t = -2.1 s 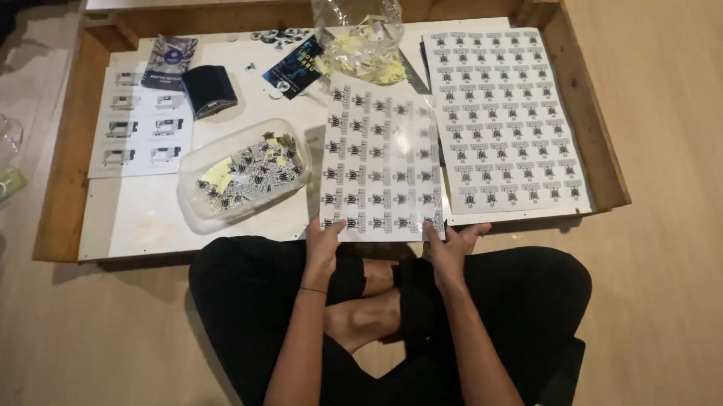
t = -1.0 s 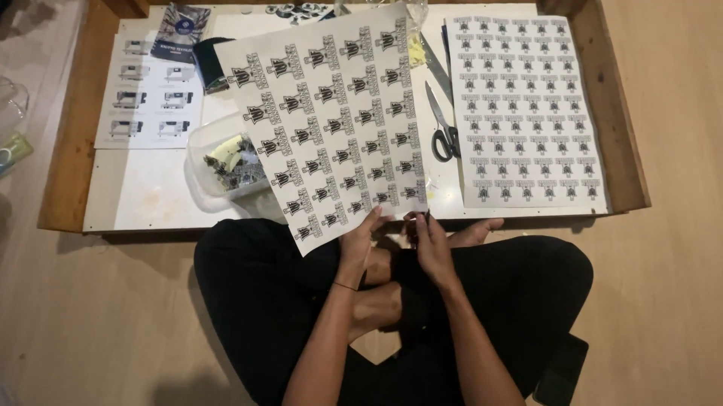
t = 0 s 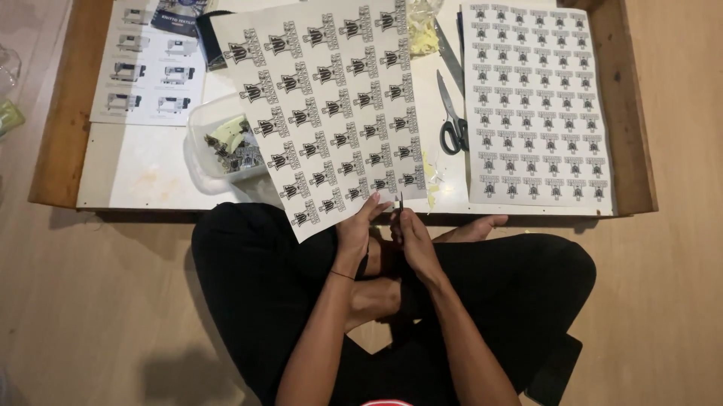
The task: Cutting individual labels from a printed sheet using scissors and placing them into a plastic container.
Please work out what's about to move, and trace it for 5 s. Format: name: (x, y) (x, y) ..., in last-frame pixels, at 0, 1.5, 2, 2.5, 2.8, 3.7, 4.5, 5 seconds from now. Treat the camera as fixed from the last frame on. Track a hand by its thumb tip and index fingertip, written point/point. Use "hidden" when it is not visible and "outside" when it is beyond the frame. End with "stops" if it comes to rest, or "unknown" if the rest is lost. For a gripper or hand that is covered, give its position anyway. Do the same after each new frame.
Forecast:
printed label sheet: (327, 115) (328, 118) (329, 118) (330, 119) (332, 117) (339, 117) (346, 121) (348, 119)
small thread snips: (399, 209) (399, 204) (400, 204) (400, 204) (399, 202) (404, 202) (406, 198) (414, 228)
left hand: (378, 194)/(366, 184) (379, 198)/(367, 188) (379, 197)/(369, 187) (379, 197)/(367, 185) (378, 197)/(368, 187) (384, 200)/(376, 191) (387, 203)/(379, 192) (370, 199)/(353, 187)
right hand: (407, 212)/(389, 223) (404, 207)/(391, 208) (404, 207)/(391, 208) (405, 207)/(393, 205) (405, 207)/(392, 207) (405, 208)/(401, 220) (409, 204)/(404, 220) (413, 224)/(410, 228)

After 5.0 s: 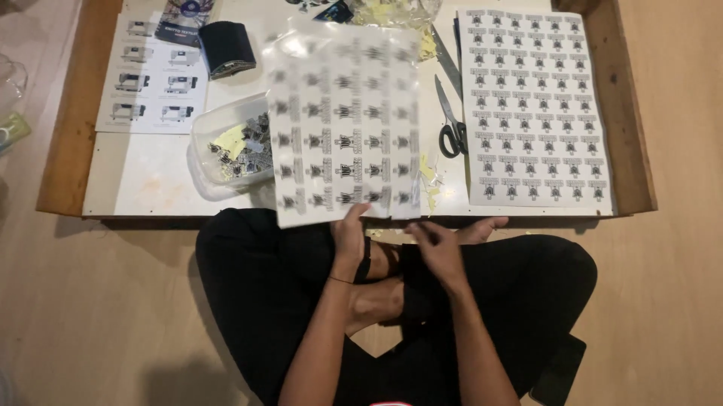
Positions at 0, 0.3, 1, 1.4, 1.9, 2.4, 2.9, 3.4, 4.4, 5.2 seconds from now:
printed label sheet: (345, 124) (409, 155) (406, 145) (404, 143) (405, 143) (402, 141) (403, 142) (402, 144) (405, 135) (402, 132)
small thread snips: (411, 230) (470, 207) (390, 234) (380, 222) (381, 215) (381, 215) (383, 211) (382, 210) (408, 206) (391, 209)
left hand: (368, 203)/(350, 190) (363, 213)/(358, 195) (372, 190)/(366, 192) (373, 207)/(366, 201) (371, 208)/(364, 202) (372, 209)/(365, 206) (373, 213)/(367, 207) (376, 214)/(370, 210) (358, 192)/(344, 173) (371, 179)/(370, 183)
right hand: (411, 226)/(407, 230) (446, 209)/(448, 219) (397, 235)/(382, 239) (387, 227)/(375, 223) (390, 220)/(379, 215) (386, 220)/(380, 213) (390, 217)/(382, 230) (386, 212)/(379, 225) (415, 207)/(402, 205) (406, 209)/(394, 207)

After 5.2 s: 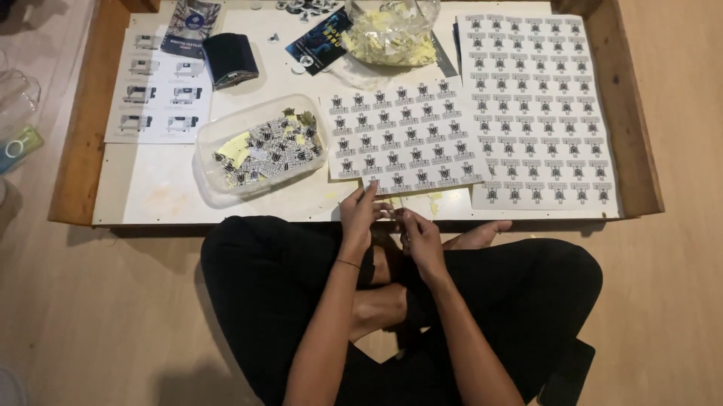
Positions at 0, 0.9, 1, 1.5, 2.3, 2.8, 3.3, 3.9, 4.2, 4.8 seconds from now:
printed label sheet: (404, 136) (406, 142) (406, 141) (408, 141) (410, 148) (405, 144) (404, 144) (391, 156) (391, 151) (395, 157)
small thread snips: (394, 213) (391, 208) (391, 207) (394, 208) (392, 204) (391, 202) (390, 202) (404, 223) (401, 232) (402, 224)
left hand: (374, 183)/(374, 187) (381, 200)/(375, 195) (381, 200)/(375, 196) (382, 201)/(377, 197) (383, 203)/(379, 200) (383, 202)/(380, 200) (382, 203)/(379, 201) (360, 187)/(342, 190) (388, 200)/(358, 190) (391, 204)/(377, 201)
right hand: (409, 212)/(398, 211) (399, 216)/(387, 215) (399, 216)/(386, 215) (398, 214)/(387, 214) (397, 209)/(386, 219) (393, 204)/(384, 212) (394, 205)/(386, 220) (410, 228)/(398, 226) (408, 236)/(394, 240) (409, 234)/(395, 250)

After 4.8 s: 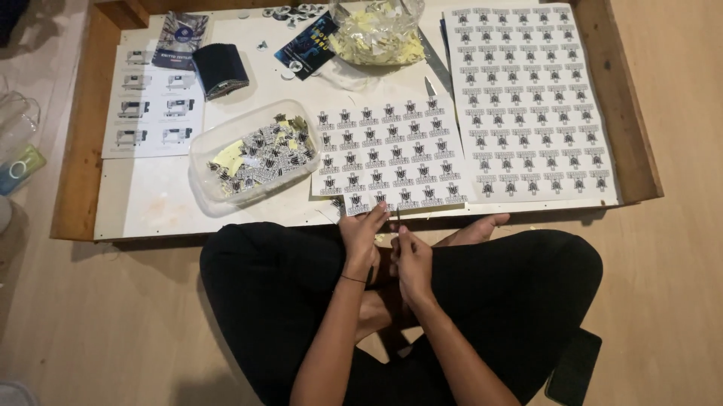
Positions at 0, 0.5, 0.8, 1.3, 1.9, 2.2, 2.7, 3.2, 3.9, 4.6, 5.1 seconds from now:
small thread snips: (398, 221) (396, 213) (396, 211) (396, 212) (395, 214) (394, 214) (393, 211) (394, 206) (412, 234) (415, 219) (412, 216)
left hand: (386, 202)/(372, 200) (388, 203)/(374, 205) (384, 202)/(371, 214) (384, 202)/(363, 213) (387, 203)/(373, 215) (382, 196)/(369, 210) (383, 201)/(374, 214) (386, 207)/(373, 209) (372, 198)/(371, 208) (399, 211)/(377, 211) (396, 212)/(371, 209)
right hand: (405, 231)/(392, 248) (403, 215)/(394, 238) (401, 215)/(393, 237) (400, 215)/(392, 239) (401, 213)/(396, 238) (401, 217)/(394, 240) (399, 214)/(391, 233) (401, 211)/(395, 226) (419, 238)/(406, 233) (421, 230)/(406, 229) (419, 227)/(409, 219)

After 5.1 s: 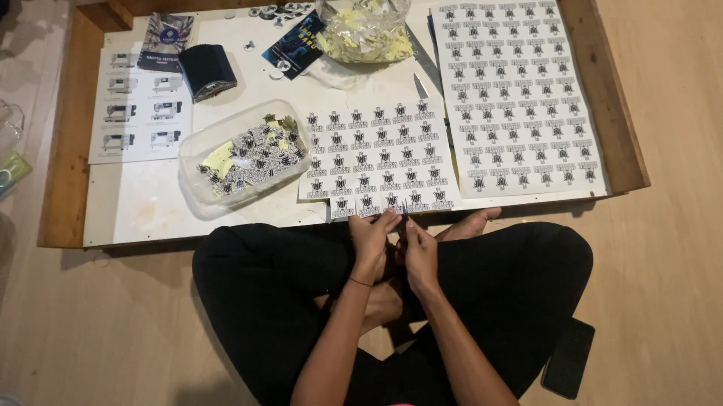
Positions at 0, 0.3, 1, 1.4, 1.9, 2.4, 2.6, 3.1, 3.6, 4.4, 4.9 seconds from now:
small thread snips: (406, 214) (404, 215) (407, 211) (405, 208) (406, 210) (405, 210) (405, 210) (409, 237) (418, 224) (428, 222) (424, 217)
left hand: (390, 211)/(365, 208) (389, 212)/(363, 207) (392, 215)/(365, 207) (391, 216)/(364, 208) (391, 214)/(364, 207) (392, 214)/(366, 210) (392, 213)/(365, 208) (384, 204)/(348, 210) (390, 203)/(368, 210) (415, 195)/(398, 203) (416, 205)/(406, 214)
right hand: (412, 224)/(402, 217) (411, 223)/(401, 217) (410, 214)/(399, 227) (411, 213)/(402, 230) (409, 213)/(403, 231) (409, 212)/(401, 230) (408, 213)/(401, 231) (419, 239)/(404, 239) (424, 233)/(410, 227) (439, 225)/(425, 231) (431, 221)/(422, 242)

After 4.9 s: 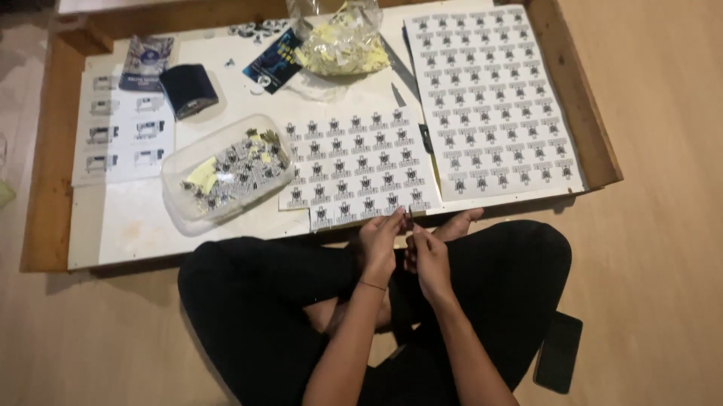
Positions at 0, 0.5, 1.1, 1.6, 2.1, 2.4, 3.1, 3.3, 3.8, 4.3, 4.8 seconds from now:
printed label sheet: (357, 168) (357, 169) (355, 169) (357, 170) (357, 170) (356, 170) (358, 170) (360, 171) (360, 172) (361, 170) (382, 191)
small thread snips: (410, 221) (411, 223) (406, 218) (409, 216) (409, 215) (407, 212) (410, 212) (410, 212) (410, 213) (423, 215) (463, 205)
left hand: (403, 210)/(393, 220) (403, 213)/(394, 222) (403, 210)/(393, 220) (407, 211)/(396, 220) (407, 213)/(397, 223) (407, 212)/(398, 225) (408, 215)/(398, 228) (408, 214)/(398, 230) (408, 216)/(399, 230) (410, 213)/(408, 224) (432, 234)/(418, 237)
right hand: (417, 225)/(409, 245) (417, 231)/(409, 250) (412, 227)/(400, 229) (414, 224)/(399, 229) (413, 222)/(399, 233) (411, 217)/(403, 236) (411, 216)/(402, 219) (415, 216)/(405, 223) (415, 217)/(406, 226) (419, 218)/(415, 230) (444, 200)/(456, 200)

